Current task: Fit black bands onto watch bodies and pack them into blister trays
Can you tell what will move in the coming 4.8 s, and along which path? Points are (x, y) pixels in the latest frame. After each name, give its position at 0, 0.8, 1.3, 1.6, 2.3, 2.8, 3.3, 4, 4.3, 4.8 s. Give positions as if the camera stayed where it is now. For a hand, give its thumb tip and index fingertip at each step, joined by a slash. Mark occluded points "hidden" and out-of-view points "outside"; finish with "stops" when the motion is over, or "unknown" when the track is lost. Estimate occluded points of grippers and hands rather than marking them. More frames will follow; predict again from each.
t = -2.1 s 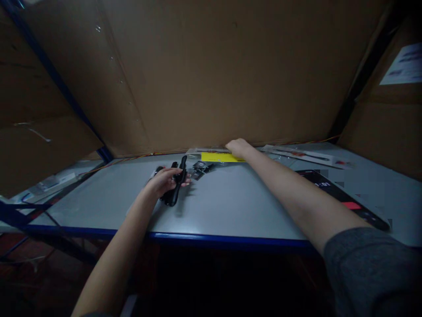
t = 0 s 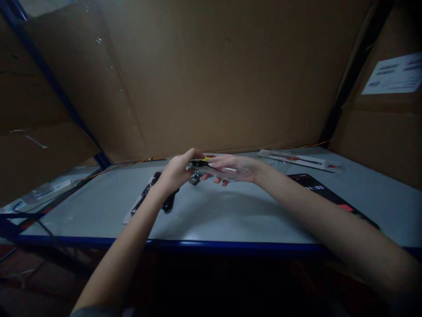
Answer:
black two-handled tool, assembled: (199, 164) (194, 180) (187, 195) (180, 208) (172, 226) (172, 228) (169, 220) (166, 191) (165, 180) (164, 165)
clear plastic blister tray: (218, 168) (194, 183) (185, 201) (176, 220) (164, 242) (164, 243) (163, 234) (175, 217) (181, 209) (165, 165)
yellow backing card: (221, 159) (226, 164) (241, 147) (227, 134) (218, 146) (214, 151) (188, 185) (178, 212) (182, 205) (169, 163)
left hand: (193, 170)/(203, 158) (198, 175)/(199, 170) (196, 192)/(193, 181) (186, 208)/(185, 192) (174, 232)/(179, 211) (174, 235)/(179, 213) (174, 213)/(179, 197) (188, 192)/(193, 195) (190, 197)/(191, 189) (168, 170)/(168, 162)
right hand: (210, 165)/(200, 166) (223, 166)/(221, 161) (231, 155)/(221, 153) (232, 141)/(217, 133) (223, 149)/(209, 148) (219, 154)/(205, 153) (209, 181)/(186, 164) (198, 166)/(193, 157) (206, 152)/(203, 144) (223, 146)/(222, 148)

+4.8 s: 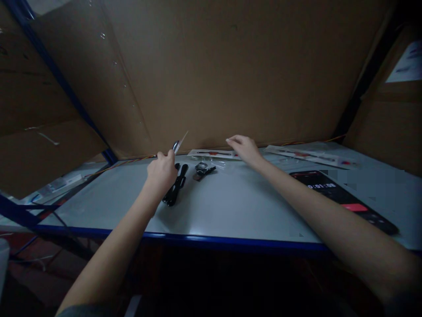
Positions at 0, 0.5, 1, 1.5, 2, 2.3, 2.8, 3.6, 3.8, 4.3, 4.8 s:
black two-handled tool, assembled: (168, 161) (159, 176) (158, 176) (153, 187) stops
clear plastic blister tray: (169, 160) (158, 178) (159, 177) (156, 182) (153, 187) (150, 192) stops
yellow backing card: (173, 158) (161, 180) (161, 178) (157, 192) hidden hidden hidden hidden hidden hidden hidden
black two-handled tool body: (178, 183) (178, 183) (178, 183) (179, 182) (186, 186) (193, 186) (185, 179) (184, 175) (187, 173) (196, 179) (201, 180)
flat metal blade: (198, 177) (198, 177) (198, 177) (198, 177) (198, 177) (198, 177) (198, 177) (199, 185) (203, 190) (208, 184) (198, 173)
left hand: (172, 166)/(172, 157) (178, 172)/(169, 168) (176, 171)/(168, 167) (182, 178)/(176, 174) (193, 185)/(182, 183) (198, 184)/(187, 186) (191, 174)/(186, 177) (192, 166)/(189, 166) (194, 165)/(194, 168) (201, 171)/(206, 175) (202, 161)/(213, 173)
right hand: (228, 141)/(227, 143) (221, 166)/(226, 161) (226, 163)/(230, 160) (220, 160)/(220, 157) (214, 166)/(213, 163) (208, 174)/(205, 170) (204, 182)/(208, 177) (202, 191)/(206, 179) (207, 196)/(208, 185) (211, 183)/(206, 177) (203, 172)/(206, 168)

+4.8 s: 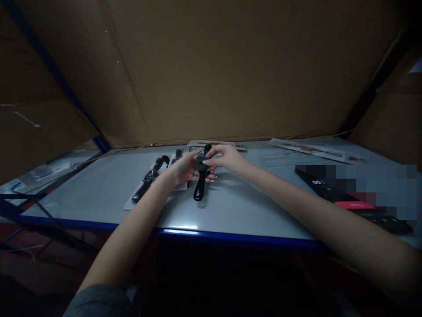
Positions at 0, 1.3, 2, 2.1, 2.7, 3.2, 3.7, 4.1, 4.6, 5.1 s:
black two-handled tool body: (202, 172) (191, 164) (194, 167) (194, 167) (202, 168) stops
flat metal blade: (200, 163) (190, 163) (192, 166) (192, 166) (197, 166) (200, 166) (200, 166) (201, 166) hidden hidden
small black cap plate: (216, 161) (216, 161) (219, 161) (220, 160) (218, 147) (207, 159) (205, 165) stops
left hand: (203, 151)/(214, 164) (196, 157)/(198, 159) (200, 161)/(202, 162) (200, 161)/(202, 162) (202, 157)/(210, 162) (202, 164)/(211, 162) (202, 163)/(212, 162) (202, 160)/(211, 161) (206, 172)/(212, 166) (208, 172)/(210, 166)
right hand: (204, 163)/(207, 159) (219, 165)/(218, 160) (225, 158)/(221, 158) (226, 157)/(221, 159) (220, 150)/(220, 148) (208, 163)/(206, 155) (209, 161)/(208, 157) (205, 165)/(205, 161) (206, 164)/(205, 157) (224, 165)/(224, 160)

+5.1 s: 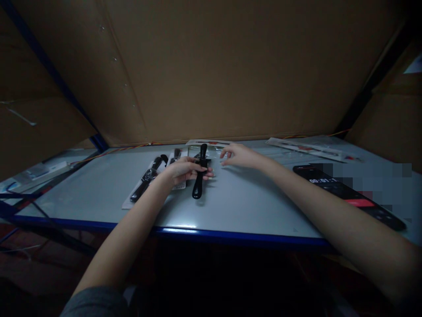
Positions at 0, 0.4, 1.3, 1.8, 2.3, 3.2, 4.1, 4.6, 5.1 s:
small silver thumb screw: (222, 166) (221, 159) (202, 163) stops
right hand: (222, 164)/(222, 159) (225, 156)/(221, 159) (206, 164)/(199, 166) (207, 163)/(201, 162) (202, 163)/(202, 161) (204, 161)/(202, 161) (202, 161)/(205, 161) (203, 162)/(206, 164) (210, 154)/(211, 159)

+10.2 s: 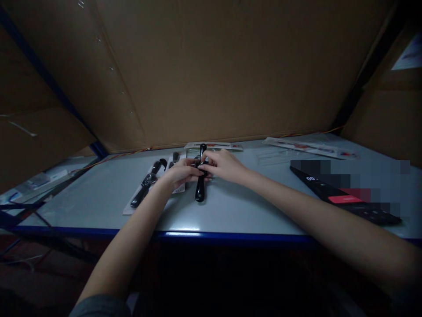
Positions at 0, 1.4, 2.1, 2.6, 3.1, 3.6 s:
left hand: (203, 175)/(208, 164) (204, 176)/(208, 163) (204, 178)/(209, 166) (203, 177)/(208, 164) (206, 179)/(210, 167) (200, 167)/(205, 161)

